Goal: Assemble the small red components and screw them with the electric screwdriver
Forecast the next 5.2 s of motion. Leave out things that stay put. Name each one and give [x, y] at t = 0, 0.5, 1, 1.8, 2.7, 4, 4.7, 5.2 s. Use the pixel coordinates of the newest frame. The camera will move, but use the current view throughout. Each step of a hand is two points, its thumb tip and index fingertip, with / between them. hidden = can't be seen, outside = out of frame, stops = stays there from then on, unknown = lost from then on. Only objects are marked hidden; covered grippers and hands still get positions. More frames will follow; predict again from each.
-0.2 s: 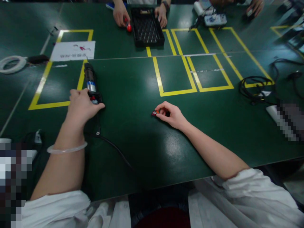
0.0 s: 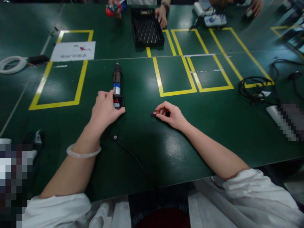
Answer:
black and blue electric screwdriver: [117, 87] [150, 98] [152, 99] [153, 98] [104, 84] [65, 85] stops
small red switch component: [155, 113] [155, 115] [153, 117] [153, 116] [105, 99] [133, 100] [154, 117] [154, 117]
left hand: [125, 109]/[117, 94] [149, 121]/[147, 102] [150, 122]/[149, 104] [154, 120]/[148, 103] [112, 101]/[99, 87] [132, 102]/[136, 98] [151, 114]/[153, 116] [155, 118]/[153, 118]
right hand: [157, 115]/[156, 112] [155, 117]/[158, 115] [154, 119]/[155, 118] [155, 117]/[157, 117] [157, 115]/[157, 116] [157, 116]/[156, 116] stops

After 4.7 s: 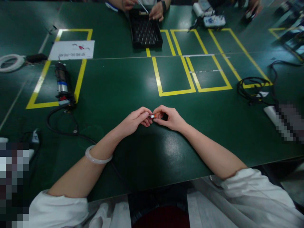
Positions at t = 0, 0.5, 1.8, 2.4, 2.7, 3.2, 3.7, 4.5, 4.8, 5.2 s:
black and blue electric screwdriver: [63, 84] [63, 84] [63, 84] [63, 84] [63, 84] [63, 84] [63, 84] [65, 84] [83, 84] [125, 89]
left hand: [150, 113]/[152, 115] [154, 118]/[152, 118] [154, 120]/[151, 115] [154, 122]/[151, 116] [153, 119]/[151, 116] [153, 119]/[151, 115] [120, 99]/[116, 92] [85, 103]/[67, 95] [102, 104]/[86, 92] [132, 112]/[124, 94]

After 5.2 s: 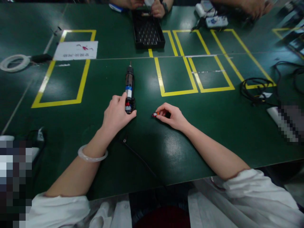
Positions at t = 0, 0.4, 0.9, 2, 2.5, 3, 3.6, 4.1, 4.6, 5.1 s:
black and blue electric screwdriver: [129, 89] [152, 97] [154, 99] [155, 99] [122, 89] [64, 84] stops
small red switch component: [155, 115] [155, 115] [155, 115] [153, 117] [120, 105] [69, 99] [59, 96] [152, 114] [156, 115] [156, 114]
left hand: [134, 112]/[127, 94] [151, 122]/[148, 102] [152, 122]/[150, 104] [154, 120]/[150, 102] [125, 108]/[116, 93] [83, 100]/[66, 92] [69, 96]/[63, 95] [152, 112]/[155, 103] [153, 110]/[155, 114] [155, 114]/[156, 116]

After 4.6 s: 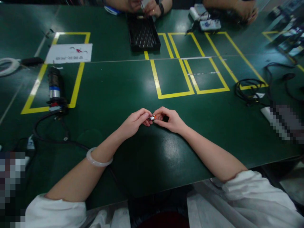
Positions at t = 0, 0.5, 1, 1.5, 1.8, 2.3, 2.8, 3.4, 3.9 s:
left hand: [150, 114]/[152, 117] [152, 117]/[153, 119] [154, 121]/[152, 119] [155, 124]/[151, 118] [154, 122]/[151, 118] [154, 123]/[150, 117] [154, 123]/[150, 116] [153, 122]/[150, 117] [152, 119]/[151, 116]

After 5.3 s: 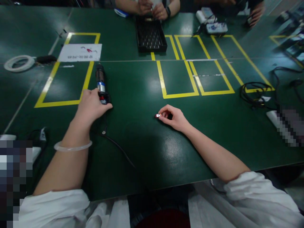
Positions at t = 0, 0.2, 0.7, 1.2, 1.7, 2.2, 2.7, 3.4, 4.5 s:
black and blue electric screwdriver: hidden [126, 88] [156, 99] [156, 99] [157, 100] [155, 99] [99, 88] [74, 84] [76, 84]
small red switch component: [158, 115] [158, 114] [157, 116] [156, 117] [156, 117] [150, 116] [97, 103] [78, 99] [158, 116]

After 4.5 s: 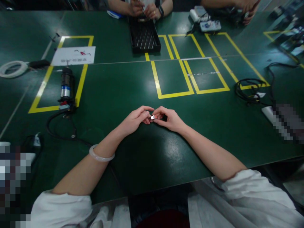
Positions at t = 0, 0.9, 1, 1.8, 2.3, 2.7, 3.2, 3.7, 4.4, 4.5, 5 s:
black and blue electric screwdriver: [66, 87] [66, 87] [66, 87] [66, 87] [66, 87] [66, 87] [66, 87] [67, 88] [88, 87] [99, 87] [143, 99]
left hand: [151, 113]/[154, 111] [154, 120]/[152, 116] [155, 120]/[152, 116] [154, 120]/[151, 115] [154, 121]/[151, 115] [154, 120]/[151, 115] [140, 110]/[140, 104] [85, 105]/[68, 99] [104, 106]/[90, 95] [112, 108]/[101, 95] [147, 123]/[142, 105]

